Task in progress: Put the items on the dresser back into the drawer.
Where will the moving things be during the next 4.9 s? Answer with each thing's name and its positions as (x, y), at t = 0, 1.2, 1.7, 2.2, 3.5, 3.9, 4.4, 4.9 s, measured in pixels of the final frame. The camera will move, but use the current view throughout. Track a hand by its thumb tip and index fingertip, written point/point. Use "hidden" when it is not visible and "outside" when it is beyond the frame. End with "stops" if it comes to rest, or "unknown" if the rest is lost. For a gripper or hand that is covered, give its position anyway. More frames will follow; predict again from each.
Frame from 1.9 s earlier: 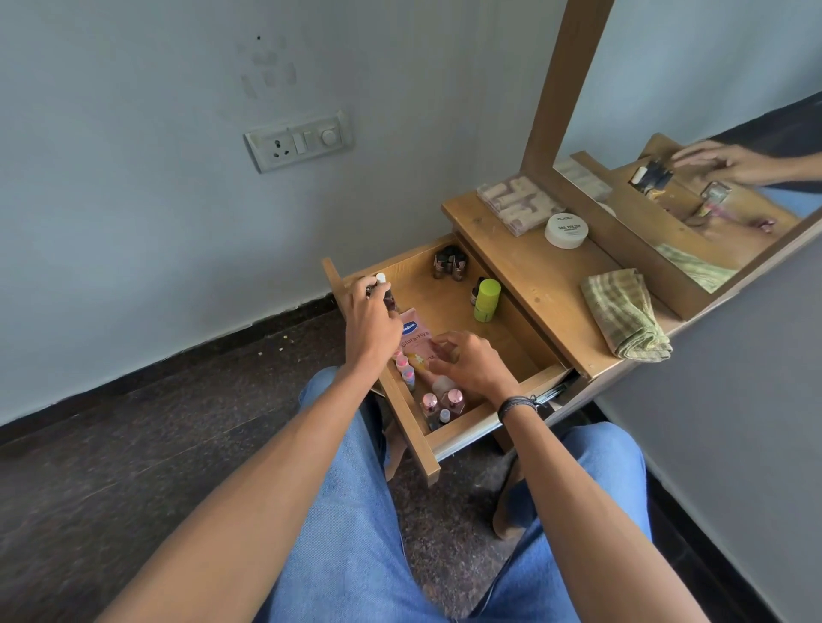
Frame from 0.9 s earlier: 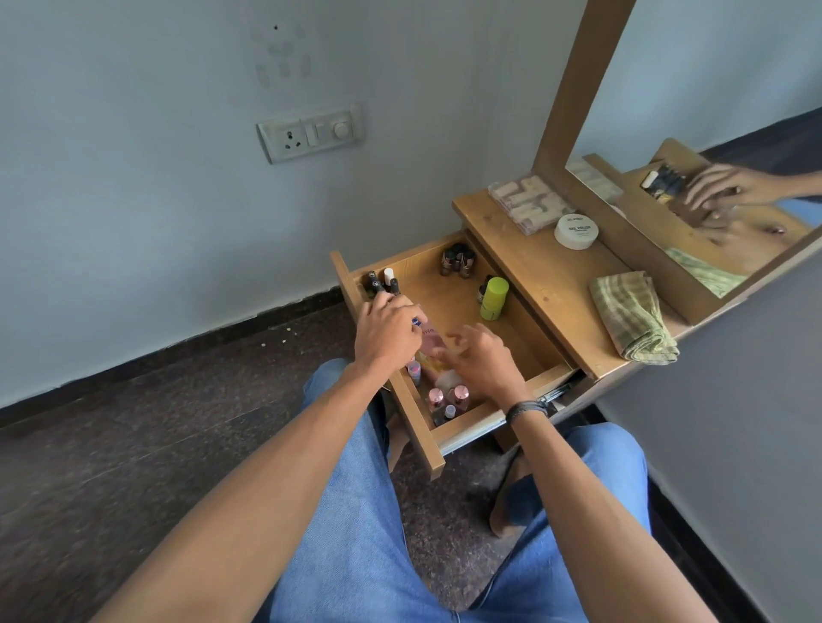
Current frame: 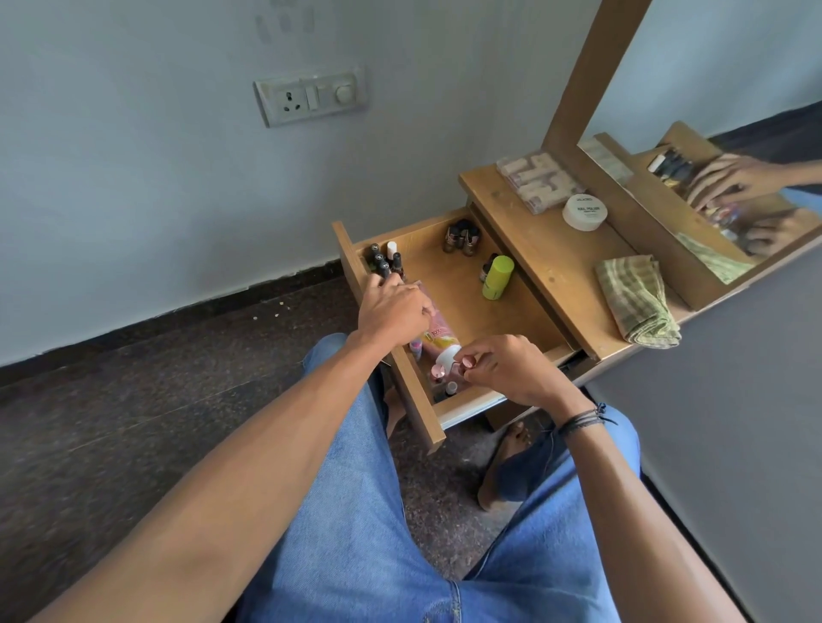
round white cream jar: (584, 212) (584, 212) (584, 212) (584, 212) (583, 203) (571, 212) (455, 247) (444, 267)
left hand: (424, 308)/(429, 314) (426, 307)/(429, 313) (423, 307)/(431, 311) (416, 305)/(427, 316) (401, 290)/(416, 275) (387, 279)/(395, 250) (416, 290)/(408, 259) (410, 297)/(407, 262)
right hand: (461, 376)/(459, 363) (479, 383)/(459, 376) (457, 342)/(449, 338) (446, 360)/(450, 345) (568, 216)/(578, 195) (559, 228)/(566, 211) (446, 258)/(454, 239) (450, 268)/(450, 257)

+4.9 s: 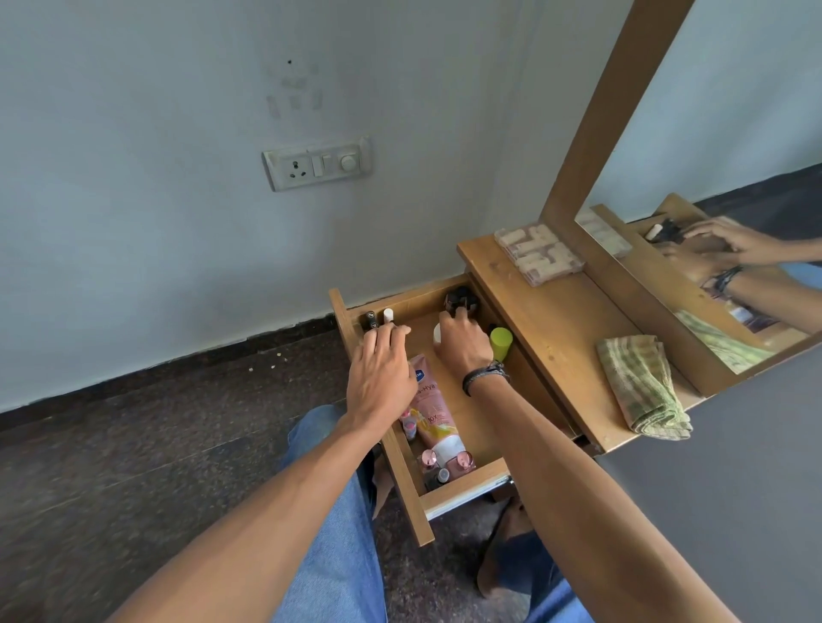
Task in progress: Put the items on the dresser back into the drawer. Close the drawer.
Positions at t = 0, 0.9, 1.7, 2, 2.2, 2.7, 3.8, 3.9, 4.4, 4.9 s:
round white cream jar: (441, 334) (458, 343) stops
clear plastic compartment box: (538, 253) (531, 249) (469, 332) (475, 391) (480, 400) (488, 407) (494, 415) stops
wooden drawer: (453, 392) (453, 392) (453, 392) (453, 392) (453, 392) (453, 392) (453, 392) (453, 392) (451, 394) (483, 386)
left hand: (404, 369)/(402, 333) (411, 368)/(406, 339) (407, 359)/(405, 341) (403, 372)/(408, 345) (401, 374)/(405, 348) (405, 372)/(406, 346) (344, 386)/(339, 368) (352, 389)/(349, 372) (361, 385)/(358, 365) (410, 376)/(405, 350)
right hand: (447, 336)/(447, 324) (514, 278)/(551, 252) (458, 372)/(497, 334) (456, 424)/(498, 385) (463, 434)/(502, 397) (473, 435)/(512, 401) (519, 443)/(520, 445) (516, 442)/(517, 442) (502, 437)/(505, 438) (465, 485)/(476, 436)

